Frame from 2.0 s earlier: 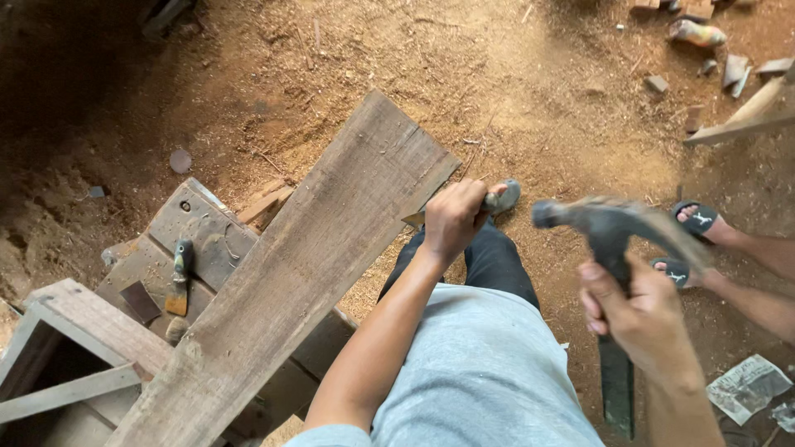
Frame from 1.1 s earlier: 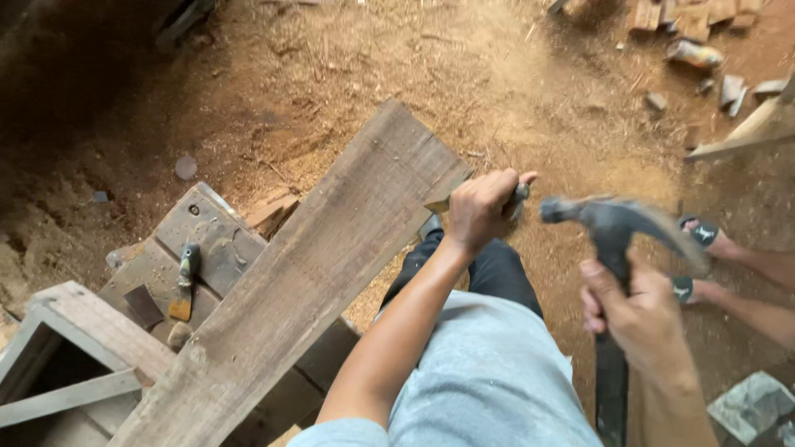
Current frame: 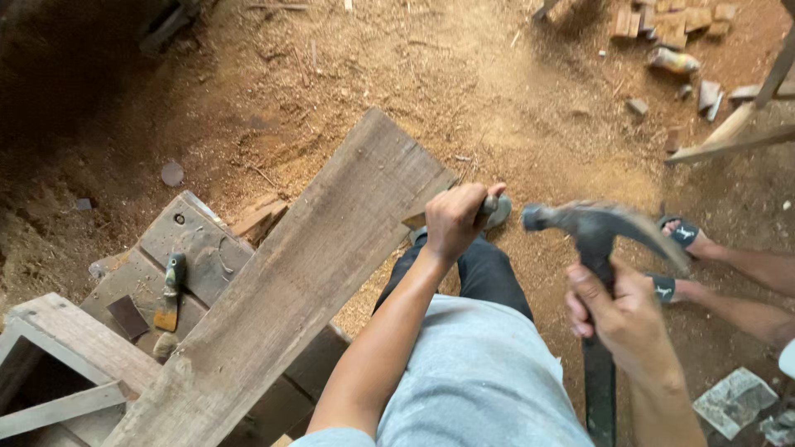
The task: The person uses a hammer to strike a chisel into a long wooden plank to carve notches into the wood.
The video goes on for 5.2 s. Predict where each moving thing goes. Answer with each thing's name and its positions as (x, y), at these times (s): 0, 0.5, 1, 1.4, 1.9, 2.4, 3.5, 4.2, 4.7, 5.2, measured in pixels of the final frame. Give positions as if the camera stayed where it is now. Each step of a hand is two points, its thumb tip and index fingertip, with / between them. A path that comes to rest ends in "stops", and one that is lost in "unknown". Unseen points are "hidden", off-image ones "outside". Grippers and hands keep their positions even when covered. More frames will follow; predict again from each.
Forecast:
claw hammer with black handle: (596, 271) (568, 271) (556, 269) (543, 281) (537, 284) (566, 296) (645, 298) (560, 286) (568, 287) (565, 298)
wood chisel: (453, 211) (451, 223) (440, 224) (441, 236) (437, 227) (443, 221) (454, 221) (453, 225) stops
left hand: (502, 194)/(478, 206) (502, 207)/(480, 217) (495, 218)/(472, 230) (498, 225)/(479, 226) (491, 214)/(468, 218) (503, 215)/(471, 221) (505, 218)/(484, 220) (503, 215)/(488, 218) (501, 210)/(483, 218) (495, 207)/(478, 216)
right hand: (557, 263)/(557, 281) (549, 275)/(556, 291) (544, 292)/(559, 313) (527, 290)/(530, 299) (516, 284)/(522, 300) (536, 294)/(540, 309) (609, 293)/(603, 316) (544, 292)/(551, 308) (543, 287)/(546, 297) (545, 296)/(553, 312)

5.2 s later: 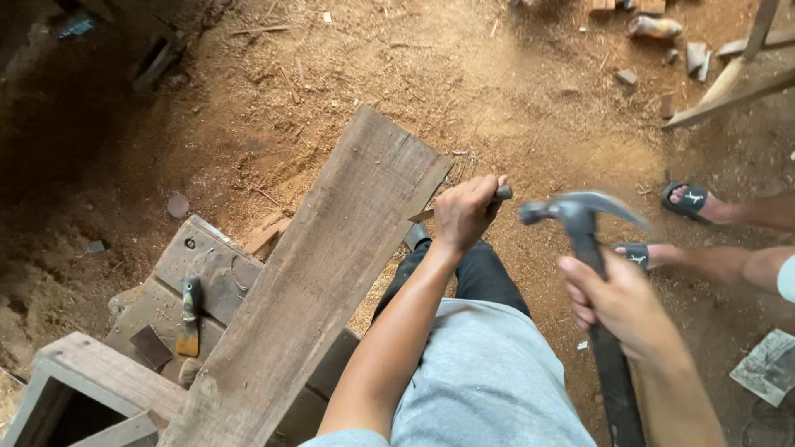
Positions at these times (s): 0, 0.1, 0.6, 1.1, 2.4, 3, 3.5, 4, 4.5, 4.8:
claw hammer with black handle: (589, 258) (643, 248) (676, 245) (702, 246) (563, 220) (590, 240) (572, 244) (592, 238) (615, 217) (560, 213)
wood chisel: (462, 205) (463, 201) (459, 201) (454, 203) (452, 200) (447, 201) stops
left hand: (506, 180)/(490, 191) (506, 181)/(493, 188) (505, 181)/(491, 192) (495, 184)/(483, 195) (490, 183)/(480, 185) (483, 174)/(473, 184) (483, 182)/(473, 184) (482, 174)/(470, 180) (482, 182)/(472, 185) (482, 182)/(471, 190)
right hand: (568, 258)/(578, 274) (610, 258)/(612, 269) (649, 261)/(645, 269) (673, 261)/(668, 272) (551, 221)/(565, 234) (564, 243)/(574, 254) (552, 248)/(561, 258) (568, 231)/(579, 246) (587, 211)/(602, 225) (552, 220)/(562, 232)

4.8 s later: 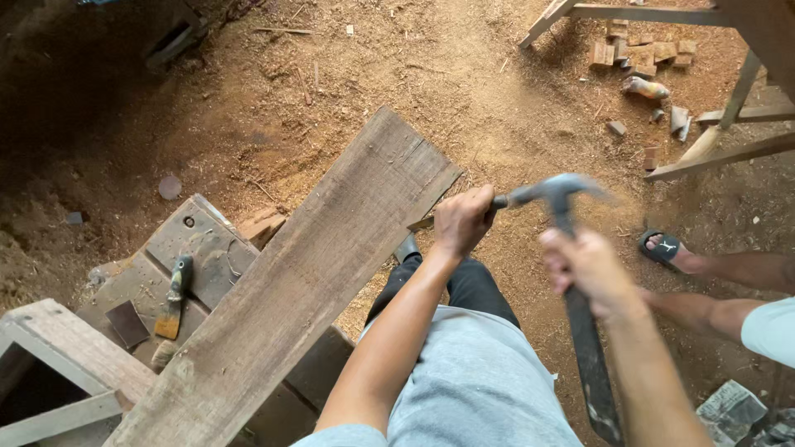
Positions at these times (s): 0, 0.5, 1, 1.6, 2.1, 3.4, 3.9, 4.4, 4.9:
claw hammer with black handle: (566, 235) (562, 256) (576, 265) (607, 259) (578, 272) (568, 283) (608, 268) (574, 267) (541, 265)
wood chisel: (458, 215) (456, 219) (453, 217) (435, 237) (429, 245) (457, 224) (459, 219) (455, 226) (439, 231)
left hand: (496, 199)/(484, 205) (494, 200)/(484, 202) (489, 194)/(479, 201) (471, 219)/(458, 230) (465, 228)/(453, 234) (500, 211)/(486, 212) (496, 209)/(482, 213) (492, 218)/(477, 218) (480, 211)/(467, 217)
right hand: (558, 240)/(567, 252) (550, 260)/(561, 273) (558, 266)/(570, 282) (578, 264)/(585, 276) (551, 274)/(558, 290) (553, 282)/(566, 299) (572, 269)/(578, 287) (549, 269)/(555, 282) (532, 273)/(542, 283)

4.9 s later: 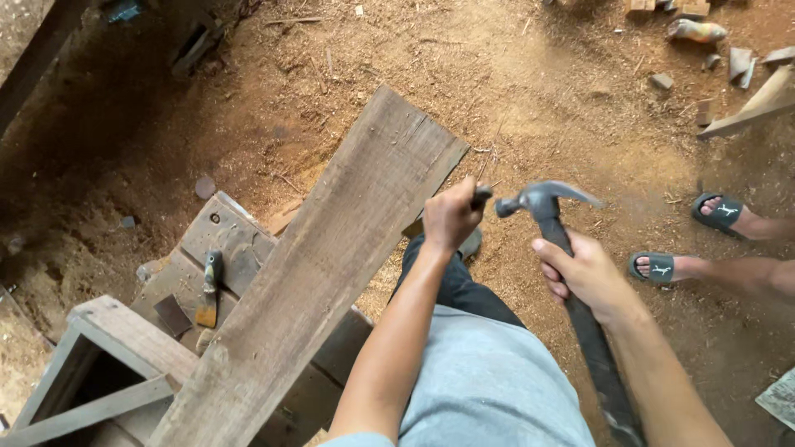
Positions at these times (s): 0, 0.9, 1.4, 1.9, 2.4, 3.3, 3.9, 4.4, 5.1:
claw hammer with black handle: (556, 241) (642, 239) (617, 251) (600, 279) (559, 261) (585, 237) (595, 248) (592, 247) (579, 273)
wood chisel: (450, 212) (464, 198) (451, 202) (458, 208) (457, 202) (455, 188) (451, 190) (438, 201) (435, 218)
left hand: (491, 189)/(478, 195) (502, 184)/(492, 187) (489, 185)/(474, 198) (493, 192)/(478, 208) (494, 188)/(487, 195) (493, 166)/(483, 176) (485, 169)/(472, 183) (476, 177)/(461, 194) (482, 196)/(460, 210)
right hand: (547, 250)/(558, 261) (615, 246)/(616, 253) (589, 264)/(589, 272) (561, 281)/(565, 289) (544, 272)/(554, 290) (548, 235)/(557, 247) (562, 247)/(565, 262) (555, 250)/(558, 264) (556, 277)/(557, 289)

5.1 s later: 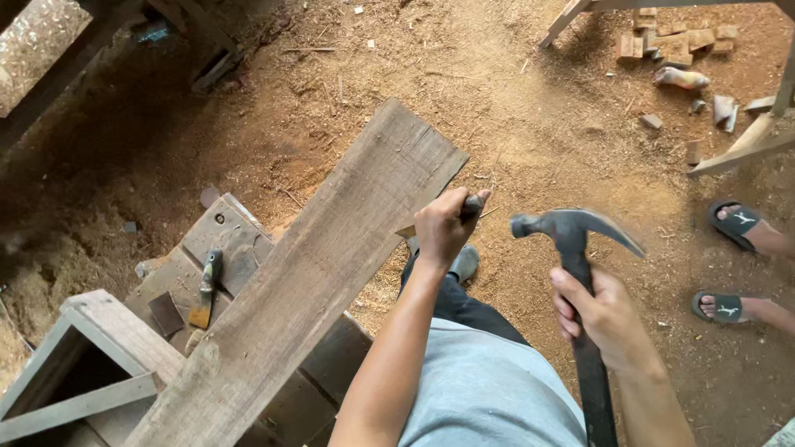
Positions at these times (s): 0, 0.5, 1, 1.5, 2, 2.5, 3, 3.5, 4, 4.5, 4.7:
claw hammer with black handle: (578, 273) (581, 251) (561, 251) (582, 252) (565, 245) (563, 243) (669, 224) (594, 260) (575, 244) (673, 206) (547, 220)
wood chisel: (442, 217) (453, 200) (452, 201) (446, 205) (451, 204) (452, 201) (446, 196) (443, 197) (447, 205) (448, 195) (449, 193)
left hand: (488, 197)/(467, 211) (496, 179)/(480, 190) (495, 179)/(477, 196) (482, 194)/(475, 196) (489, 190)/(480, 193) (483, 180)/(477, 182) (484, 180)/(474, 184) (483, 175)/(467, 185) (491, 185)/(474, 199) (489, 171)/(474, 183) (489, 169)/(477, 179)
right hand: (555, 276)/(556, 288) (555, 258)/(558, 274) (536, 250)/(543, 265) (546, 249)/(551, 267) (557, 255)/(563, 275) (539, 243)/(540, 253) (628, 221)/(629, 237) (574, 261)/(574, 274) (543, 240)/(551, 266) (623, 198)/(628, 213) (530, 222)/(539, 239)

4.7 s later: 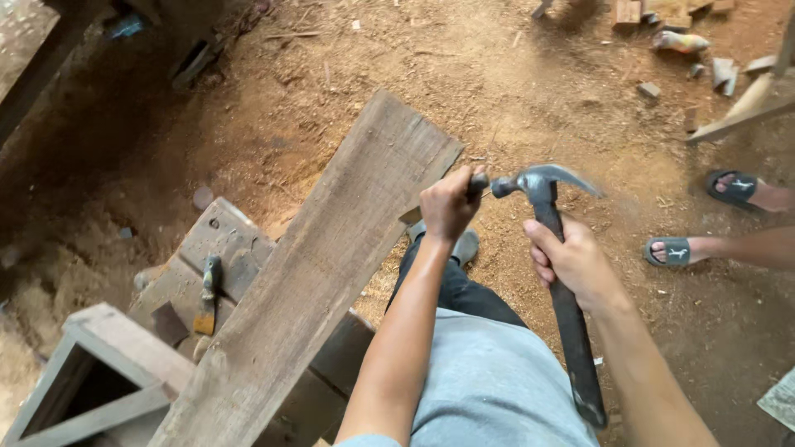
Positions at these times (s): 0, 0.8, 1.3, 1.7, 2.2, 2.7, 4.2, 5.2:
claw hammer with black handle: (550, 227) (612, 211) (583, 211) (609, 209) (613, 321) (630, 307) (621, 168) (630, 207)
wood chisel: (447, 200) (444, 205) (441, 207) (436, 211) (440, 220) (501, 180) (513, 134) (516, 131)
left hand: (487, 175)/(476, 185) (483, 177)/(466, 191) (476, 179)/(466, 191) (470, 177)/(458, 186) (477, 200)/(462, 210) (550, 160)/(522, 172) (557, 123)/(540, 127) (558, 124)/(542, 126)
right hand: (532, 230)/(543, 247) (584, 210)/(591, 224) (553, 211)/(559, 227) (580, 207)/(586, 226) (597, 327)/(601, 345) (600, 297)/(603, 295) (609, 169)/(613, 190) (603, 197)/(607, 223)

